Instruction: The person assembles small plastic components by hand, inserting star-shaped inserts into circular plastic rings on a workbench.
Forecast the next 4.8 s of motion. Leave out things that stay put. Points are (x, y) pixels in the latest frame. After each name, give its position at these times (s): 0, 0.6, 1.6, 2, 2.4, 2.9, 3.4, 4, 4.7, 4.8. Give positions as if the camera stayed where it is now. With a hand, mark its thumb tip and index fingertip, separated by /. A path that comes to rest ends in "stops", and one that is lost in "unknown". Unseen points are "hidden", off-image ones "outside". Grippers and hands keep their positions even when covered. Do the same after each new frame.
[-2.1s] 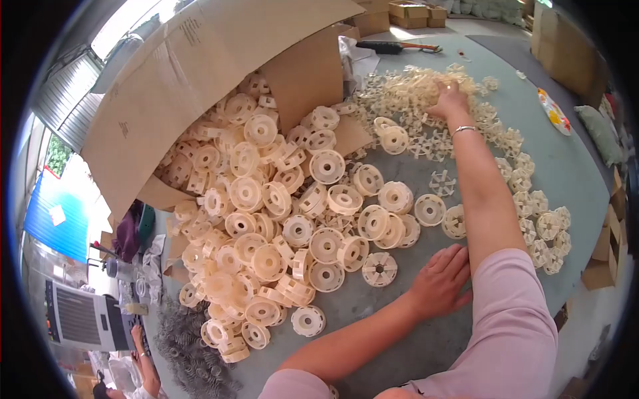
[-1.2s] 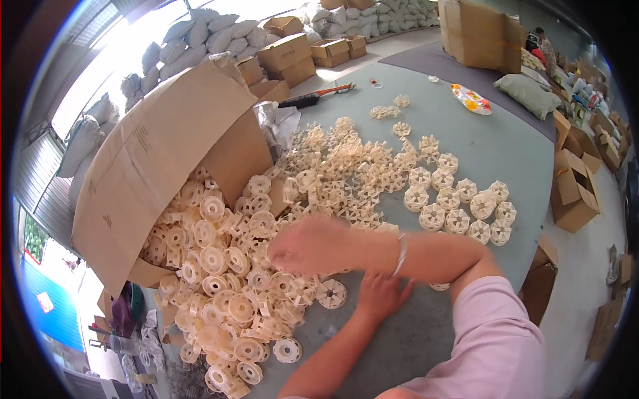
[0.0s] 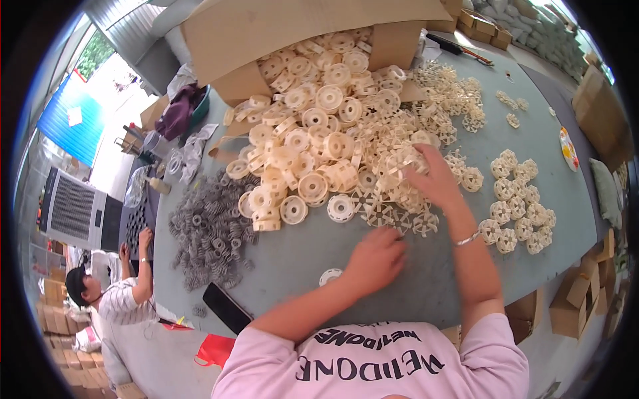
handful of star-shaped inserts: (407, 165) (372, 192) (334, 238) (334, 238) (334, 238) hidden hidden hidden hidden hidden
cream plastic ring: hidden hidden hidden hidden (263, 211) (283, 299) (265, 296) stops
cream plastic ring: hidden hidden (249, 309) (260, 330) (260, 330) (260, 330) (312, 313) (330, 300) stops
cream plastic ring: hidden hidden hidden hidden hidden (284, 191) (369, 267) (368, 269) (373, 273) (373, 273)
cream plastic ring: (332, 278) (332, 278) (332, 278) (332, 278) (332, 278) (332, 278) (332, 278) (338, 270) stops
cream plastic ring: hidden hidden (288, 243) (301, 283) (301, 283) (301, 283) (301, 283) (306, 277) (299, 271) (299, 271)
cream plastic ring: hidden hidden hidden (312, 238) (325, 245) stops
cream plastic ring: hidden hidden hidden (280, 230) (271, 248) stops
metal coil spring: hidden hidden hidden hidden hidden hidden hidden hidden (283, 240) (293, 225)
left hand: (401, 260)/(403, 250) (271, 228)/(250, 210) (313, 283)/(305, 265) (281, 208)/(256, 189) (280, 221)/(256, 196) (311, 301)/(277, 284) (333, 328)/(311, 304) (318, 290)/(313, 277) (270, 273)/(259, 266) (275, 271)/(263, 262)
right hand: (404, 172)/(412, 146) (383, 192)/(372, 167) (314, 238)/(309, 233) (330, 236)/(316, 231) (316, 205)/(300, 193) (301, 194)/(276, 184) (378, 281)/(355, 271) (356, 266)/(353, 251) (291, 245)/(276, 236) (297, 235)/(287, 225)

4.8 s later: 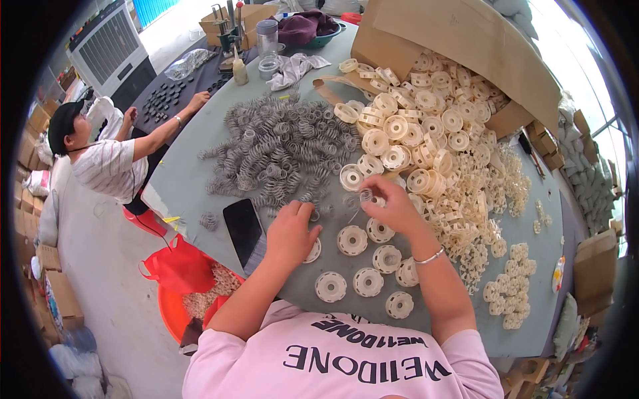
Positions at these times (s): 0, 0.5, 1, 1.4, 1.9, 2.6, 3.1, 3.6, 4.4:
cream plastic ring: hidden (415, 269) (415, 269) (415, 269) (415, 269) (415, 269) (415, 269) (415, 269) (427, 303)
cream plastic ring: hidden (369, 170) (369, 170) (366, 173) (393, 210) stops
cream plastic ring: (351, 178) (358, 182) (352, 194) (343, 208) (350, 167) (360, 181) stops
tangled bunch of metal springs: hidden hidden hidden hidden hidden hidden hidden (371, 338) (377, 324)
metal coil spring: (366, 197) (397, 201) (396, 212) hidden hidden (436, 256) (396, 302) hidden hidden
left hand: (316, 228)/(311, 213) (353, 194)/(353, 191) (352, 189)/(344, 185) (342, 214)/(333, 202) (354, 164)/(346, 166) (388, 210)/(386, 196) (368, 329)/(372, 321) (389, 324)/(384, 335) (390, 314)/(397, 314)
right hand: (363, 207)/(359, 193) (398, 198)/(394, 194) (386, 195)/(382, 198) (371, 182)/(369, 176) (391, 206)/(391, 198) (435, 262)/(436, 251) (396, 312)/(397, 308) (404, 314)/(408, 306) (425, 309)/(442, 290)

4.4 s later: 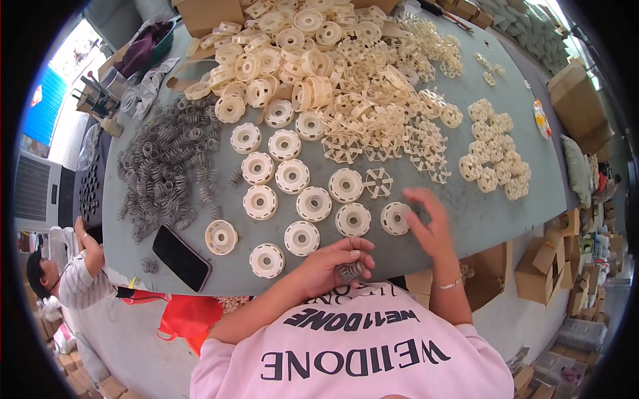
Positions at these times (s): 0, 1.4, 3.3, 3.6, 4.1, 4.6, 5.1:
tangled bunch of metal springs: (350, 270) (348, 268) (351, 273) (335, 272) (318, 251) (324, 259) (118, 264)
metal coil spring: hidden hidden (360, 187) (350, 185) (315, 203) stops
metal coil spring: hidden hidden hidden hidden (331, 246) (320, 173) (299, 172)
left hand: (356, 253)/(369, 247) (358, 281)/(357, 220) (355, 277)/(367, 268) (341, 290)/(353, 270) (326, 263)/(318, 235) (327, 269)/(337, 247) (116, 265)/(113, 248)
right hand: (398, 225)/(405, 194) (358, 273)/(361, 262) (371, 200)/(370, 191) (358, 191)/(351, 179) (339, 250)/(334, 236) (328, 185)/(313, 163) (310, 178)/(299, 170)

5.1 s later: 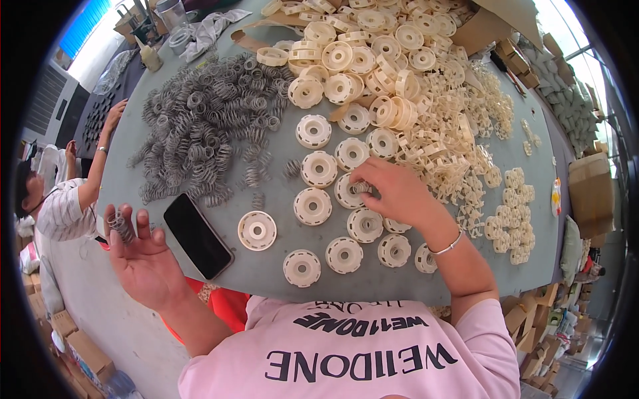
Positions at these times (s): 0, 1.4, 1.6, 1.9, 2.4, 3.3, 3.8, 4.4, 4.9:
tangled bunch of metal springs: (122, 226) (334, 275) (362, 292) (363, 299) (340, 305) (317, 289) (326, 283) (332, 282) (297, 271)
left hand: (120, 228)/(119, 204) (338, 287)/(341, 262) (361, 302)/(372, 284) (359, 304)/(371, 293) (341, 292)/(344, 303) (319, 293)/(323, 276) (323, 294)/(323, 272) (326, 283)/(325, 268) (289, 261)/(297, 251)
right hand: (365, 195)/(358, 183) (416, 398)/(416, 397) (386, 352)/(387, 353) (373, 302)/(360, 293) (360, 318)/(357, 314) (357, 270)/(356, 253) (338, 299)/(330, 278) (349, 295)/(347, 271) (336, 216)/(335, 207)

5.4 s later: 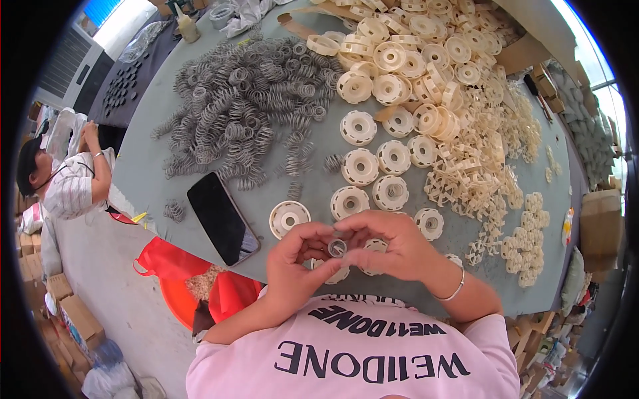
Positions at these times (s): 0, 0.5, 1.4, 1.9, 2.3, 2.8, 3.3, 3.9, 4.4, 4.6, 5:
cream plastic ring: (357, 128) (357, 128) (357, 128) (357, 128) (357, 128) (357, 128) (357, 128) (357, 128) (357, 128) (357, 128) (350, 141)
cream plastic ring: (398, 122) (398, 122) (398, 122) (398, 122) (398, 122) (398, 122) (398, 122) (398, 122) (398, 122) (398, 122) (384, 129)
tangled bunch of metal springs: (336, 247) (351, 253) (327, 245) (348, 202) hidden hidden hidden hidden hidden hidden hidden
tangled bunch of metal springs: (332, 162) (332, 162) (332, 162) (332, 162) (339, 162) (374, 266) (361, 279) (357, 281) (373, 276) (363, 193) hidden
left hand: (341, 260)/(331, 230) (349, 268)/(343, 237) (313, 236)/(329, 238) (356, 217)/(354, 198) (340, 180)/(339, 151) (359, 262)/(359, 244) (359, 273)/(361, 267) (363, 290)/(359, 277) (358, 249)/(366, 260) (359, 163)/(368, 174) (348, 157)/(353, 143)
right hand: (352, 252)/(346, 232) (358, 262)/(350, 243) (370, 176)/(366, 158) (398, 192)/(395, 169) (403, 178)/(403, 156) (385, 275)/(379, 261) (372, 285)/(372, 273) (378, 288)/(371, 278) (399, 279)/(395, 276) (414, 180)/(413, 161) (387, 153)/(386, 139)

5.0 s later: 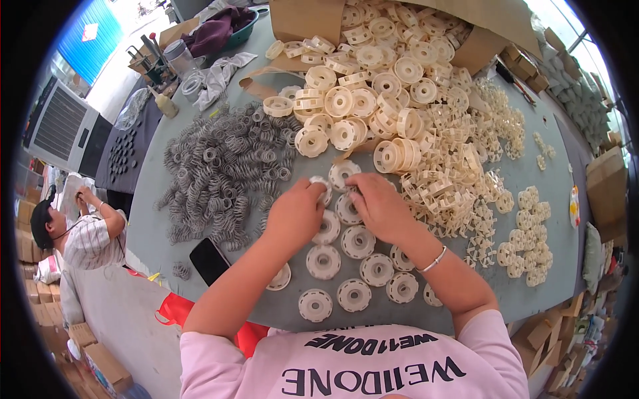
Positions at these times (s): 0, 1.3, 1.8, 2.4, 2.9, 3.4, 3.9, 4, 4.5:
cream plastic ring: (279, 275) (273, 269) (291, 284) (286, 281) stops
cream plastic ring: (319, 191) (306, 210) stops
cream plastic ring: (344, 175) (332, 183) stops
tangled bunch of metal springs: hidden hidden (274, 304) (321, 300) (320, 302) (310, 304) (313, 286) (313, 284) (313, 270)
metal coil spring: hidden hidden hidden hidden hidden (349, 283) (341, 178) (336, 176) (329, 181)
left hand: (319, 206)/(322, 192) (282, 290)/(277, 281) (272, 286)/(278, 277) (323, 308)/(324, 284) (328, 310)/(319, 290) (307, 282)/(321, 282) (303, 285)/(316, 280) (303, 283)/(315, 276) (304, 274)/(312, 262)
right hand: (352, 196)/(350, 182) (315, 229)/(314, 222) (332, 299)/(326, 288) (337, 308)/(329, 290) (343, 303)/(340, 294) (364, 275)/(361, 266) (349, 182)/(341, 170) (347, 182)/(345, 173) (341, 193)/(341, 183)

